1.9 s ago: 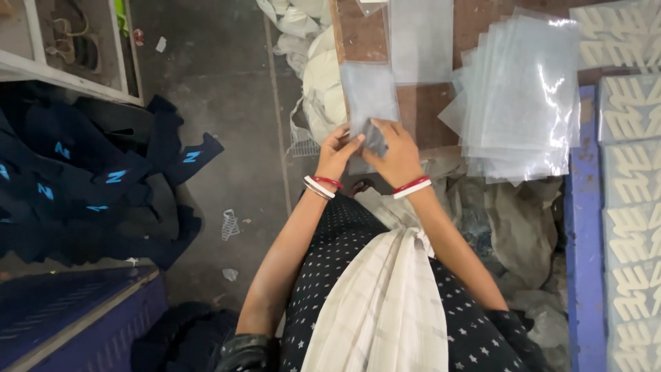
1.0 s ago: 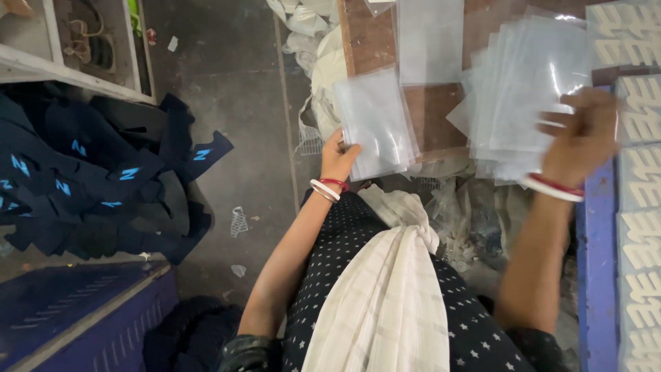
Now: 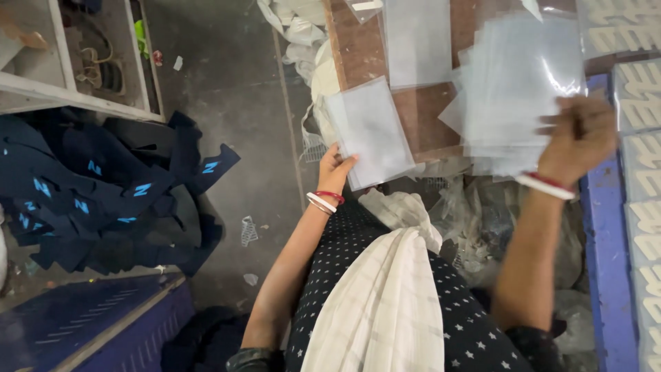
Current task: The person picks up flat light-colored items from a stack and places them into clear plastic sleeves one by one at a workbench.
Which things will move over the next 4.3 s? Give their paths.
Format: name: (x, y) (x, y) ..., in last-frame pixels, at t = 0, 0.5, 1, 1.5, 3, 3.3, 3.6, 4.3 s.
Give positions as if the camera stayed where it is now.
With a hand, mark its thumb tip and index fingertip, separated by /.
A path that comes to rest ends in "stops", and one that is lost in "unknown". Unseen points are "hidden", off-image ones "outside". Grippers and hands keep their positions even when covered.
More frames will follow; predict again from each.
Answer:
small stack of clear plastic sheets: (369, 132) (373, 123) (375, 130) (376, 131) (366, 137) (360, 141) (351, 135) (338, 124)
small stack of frosted plastic sheets: (418, 39) (418, 39) (418, 39) (418, 39) (418, 39) (418, 39) (414, 38) (402, 81)
left hand: (356, 157)/(351, 139) (366, 152)/(364, 137) (370, 156)/(368, 136) (372, 157)/(368, 136) (352, 161)/(346, 145) (354, 150)/(346, 142) (338, 142)/(326, 130) (327, 130)/(321, 114)
right hand: (559, 108)/(569, 99) (369, 164)/(378, 138) (383, 163)/(384, 146) (391, 155)/(384, 151) (581, 99)/(592, 95) (484, 82)/(491, 72) (398, 52)/(435, 22) (415, 86)/(432, 72)

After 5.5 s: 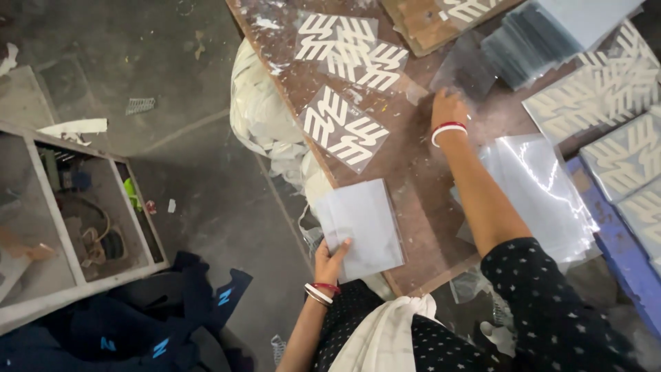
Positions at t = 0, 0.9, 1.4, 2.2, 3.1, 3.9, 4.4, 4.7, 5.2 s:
small stack of clear plastic sheets: (359, 228) (362, 230) (386, 229) (389, 218) (374, 222) (371, 216) (370, 217) (377, 217) (376, 218)
single transparent plastic sheet: (465, 70) (463, 130) hidden hidden hidden hidden hidden hidden hidden
clear plastic sleeve: hidden hidden hidden hidden hidden hidden (386, 212) (445, 196) (521, 181)
left hand: (348, 240)/(347, 234) (344, 241)/(341, 231) (379, 241)/(377, 234) (390, 239)/(390, 230) (365, 242)/(358, 228) (368, 241)/(360, 229) (370, 242)/(361, 231) (371, 240)/(363, 234) (363, 239)/(362, 230)
right hand: (444, 101)/(447, 86) (447, 152)/(450, 146) (403, 228)/(409, 214) (405, 250)/(399, 232) (403, 249)/(393, 233) (397, 228)/(418, 211) (405, 228)/(415, 216) (481, 207)/(486, 207) (446, 226)/(444, 216)

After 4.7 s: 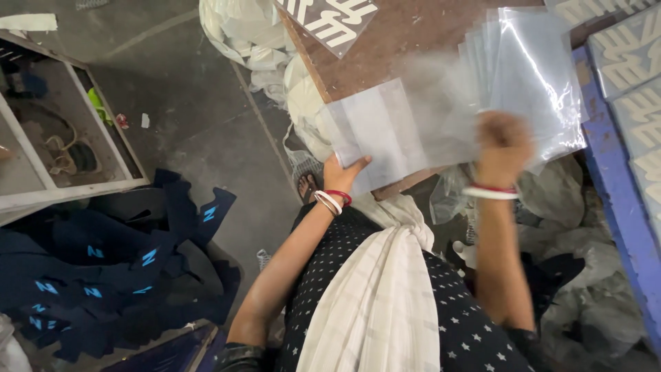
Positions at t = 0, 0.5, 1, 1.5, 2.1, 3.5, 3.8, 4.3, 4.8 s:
small stack of clear plastic sheets: (376, 136) (375, 138) (372, 136) (363, 144) (365, 139) (361, 125) (357, 128) (368, 131) (383, 124)
clear plastic sleeve: (449, 109) (534, 86) hidden hidden hidden hidden hidden hidden hidden
left hand: (369, 159)/(361, 154) (361, 160)/(360, 151) (370, 161)/(363, 150) (364, 165)/(359, 156) (359, 158)/(354, 150) (354, 143)/(360, 140) (343, 142)/(347, 136) (361, 147)/(360, 142) (392, 142)/(390, 129)
right hand: (486, 118)/(492, 117) (447, 141)/(446, 130) (387, 170)/(385, 154) (565, 105)/(557, 90) (420, 143)/(431, 138) (377, 149)/(376, 142) (517, 107)/(513, 94) (406, 154)/(413, 130) (393, 159)/(393, 135)

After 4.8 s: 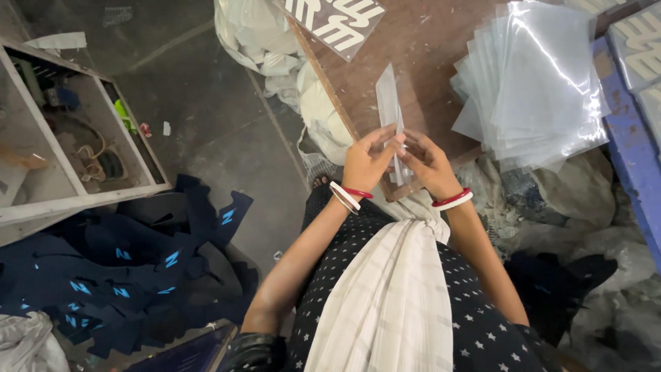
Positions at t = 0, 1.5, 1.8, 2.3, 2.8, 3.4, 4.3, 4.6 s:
small stack of clear plastic sheets: (391, 122) (398, 125) (392, 128) (370, 128) (365, 125) (353, 128) (390, 136) (424, 118)
left hand: (400, 139)/(398, 127) (372, 141)/(372, 120) (347, 147)/(343, 127) (340, 148)/(330, 130) (323, 144)/(329, 136) (344, 143)/(329, 133) (373, 158)/(368, 143) (402, 129)/(397, 116)
right hand: (402, 157)/(402, 133) (410, 145)/(406, 134) (426, 140)/(421, 130) (389, 145)/(392, 134) (410, 145)/(406, 114) (377, 162)/(389, 131) (413, 144)/(420, 138) (435, 135)/(435, 123)

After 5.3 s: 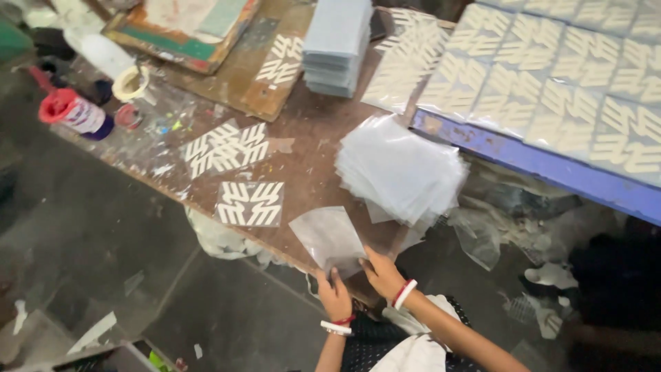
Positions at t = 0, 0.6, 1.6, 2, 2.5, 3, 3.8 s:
small stack of clear plastic sheets: (329, 240) (467, 275) outside outside outside hidden hidden
fanned pile of clear plastic sleeves: (401, 170) (401, 170) (401, 170) (401, 170) (401, 170) (401, 170) (404, 241)
left hand: (334, 268)/(331, 264) (447, 292)/(447, 284) (587, 311)/(580, 306) (579, 310)/(571, 307) (578, 295)/(571, 291) (572, 266)/(565, 259) (402, 277)/(375, 285)
right hand: (362, 262)/(363, 249) (477, 329)/(472, 315) outside outside outside outside (440, 230)/(425, 207)

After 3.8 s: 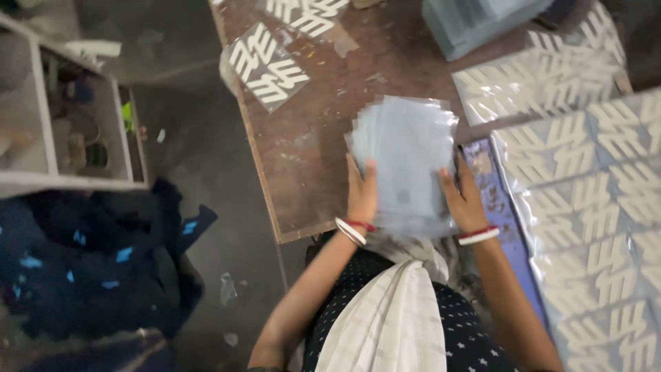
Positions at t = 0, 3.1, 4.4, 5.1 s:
fanned pile of clear plastic sleeves: (406, 163) (441, 140) (447, 140) (447, 140)
bundle of pale blue plastic sleeves: hidden hidden (386, 135) (355, 102)
left hand: (372, 162)/(348, 154) (417, 185)/(410, 161) (359, 178)/(366, 170) (346, 127)/(342, 108)
right hand: (441, 173)/(455, 154) (512, 150)/(508, 140) (390, 138)/(402, 122) (390, 123)/(397, 111)

